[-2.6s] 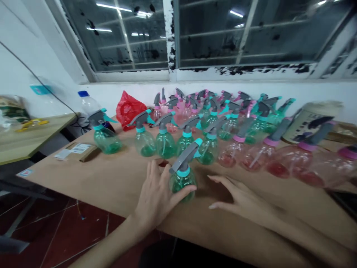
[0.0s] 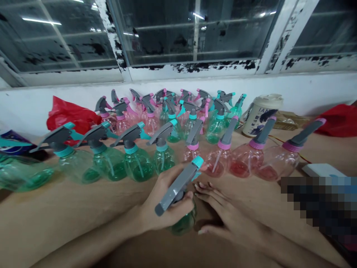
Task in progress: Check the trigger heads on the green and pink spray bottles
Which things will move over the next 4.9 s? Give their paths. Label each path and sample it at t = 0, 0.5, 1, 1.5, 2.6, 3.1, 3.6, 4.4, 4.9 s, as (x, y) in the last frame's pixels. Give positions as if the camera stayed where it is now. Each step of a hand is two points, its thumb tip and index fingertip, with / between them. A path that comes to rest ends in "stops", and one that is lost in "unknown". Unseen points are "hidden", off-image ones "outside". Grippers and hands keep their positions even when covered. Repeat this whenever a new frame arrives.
left hand: (190, 195)/(203, 174) (190, 196)/(204, 185) (189, 194)/(204, 189) (187, 192)/(193, 191) (187, 192)/(195, 185) (191, 191)/(195, 185) (187, 190)/(195, 184) (189, 191)/(189, 191) (188, 190)/(191, 190)

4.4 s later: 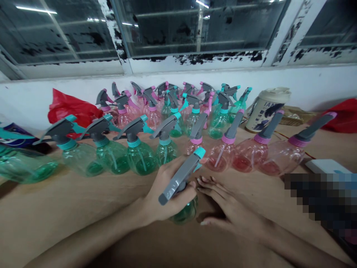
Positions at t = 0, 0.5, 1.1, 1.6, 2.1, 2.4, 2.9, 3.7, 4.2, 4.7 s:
green spray bottle: (182, 197) (183, 197) (182, 198) (182, 197) (182, 196) (182, 194) (174, 195) hidden hidden (50, 155)
left hand: (192, 183)/(193, 184) (191, 183)/(194, 183) (191, 183)/(195, 181) (196, 181)/(207, 167) (204, 201)/(203, 155) (205, 219)/(198, 144) (177, 205)/(174, 182) unknown
right hand: (206, 223)/(198, 187) (206, 223)/(198, 187) (206, 223)/(198, 188) (206, 223)/(198, 188) (206, 223)/(198, 188) (206, 223)/(199, 189) (204, 223)/(196, 190) (152, 219)/(151, 194) (74, 200)/(86, 176) (88, 204)/(95, 181)

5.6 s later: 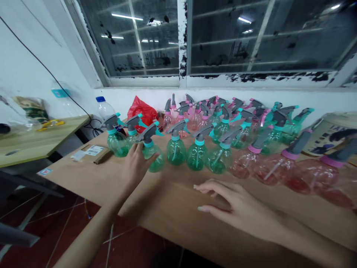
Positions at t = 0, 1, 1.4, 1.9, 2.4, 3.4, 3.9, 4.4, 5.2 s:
green spray bottle: (152, 152) (254, 199) (254, 194) (264, 189) (262, 188) (258, 190) (266, 187) (263, 187) (263, 188)
left hand: (157, 152)/(149, 145) (279, 218)/(253, 183) (276, 185)/(276, 173) (270, 180)/(273, 180) (270, 181)/(275, 185) (265, 184)/(277, 181) (286, 196)/(298, 175) (280, 185)/(282, 183) (265, 185)/(280, 175)
right hand: (205, 208)/(199, 192) (254, 235)/(246, 188) (253, 230)/(243, 178) (263, 220)/(255, 185) (263, 214)/(254, 187) stops

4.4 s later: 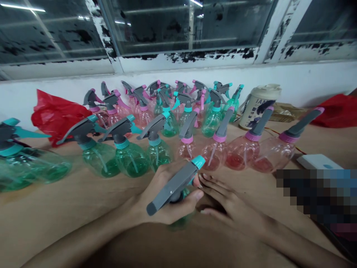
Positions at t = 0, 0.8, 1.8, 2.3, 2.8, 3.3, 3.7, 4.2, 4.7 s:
green spray bottle: (177, 203) (180, 201) (181, 201) (181, 202) (180, 203) (179, 205) (180, 205) (180, 206) (178, 211)
left hand: (196, 192)/(199, 189) (188, 192)/(197, 178) unknown

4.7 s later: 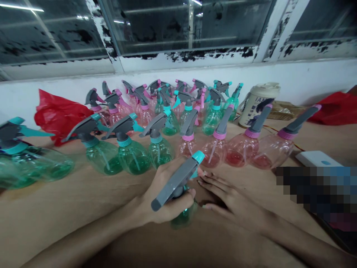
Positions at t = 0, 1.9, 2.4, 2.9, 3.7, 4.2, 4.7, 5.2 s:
green spray bottle: (180, 203) (51, 177) (71, 161) (71, 156) stops
green spray bottle: (100, 151) (100, 151) (100, 151) (100, 151) (97, 168) (135, 208) (167, 209) (175, 202)
left hand: (191, 189)/(199, 184) (33, 174)/(38, 166) (63, 154)/(56, 163) (37, 173)/(28, 161) (99, 168)/(88, 160) (138, 222)/(121, 201) (191, 206)/(190, 167) (191, 185)/(198, 170)
right hand: (208, 207)/(199, 181) (159, 202)/(159, 191) (122, 201)/(125, 195) (122, 202)/(124, 195) (129, 227)/(130, 215) (142, 246)/(149, 184) (174, 240)/(172, 185) (184, 239)/(178, 179)

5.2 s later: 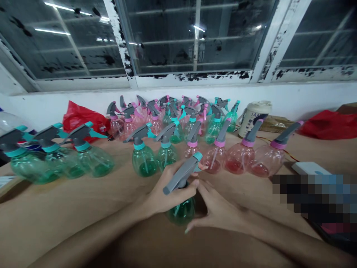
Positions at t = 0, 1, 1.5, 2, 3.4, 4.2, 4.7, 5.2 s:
green spray bottle: (182, 198) (188, 189) (187, 190) (186, 190) (187, 189) (187, 189) (185, 189) (187, 186)
left hand: (197, 182)/(202, 170) (196, 178)/(199, 178) (195, 181)/(203, 177) (193, 179)/(201, 176) (200, 177)/(201, 176) (197, 179)/(205, 174) (194, 178)/(201, 175) (194, 176)/(193, 178)
right hand: (188, 233)/(184, 180) (206, 203)/(198, 185) stops

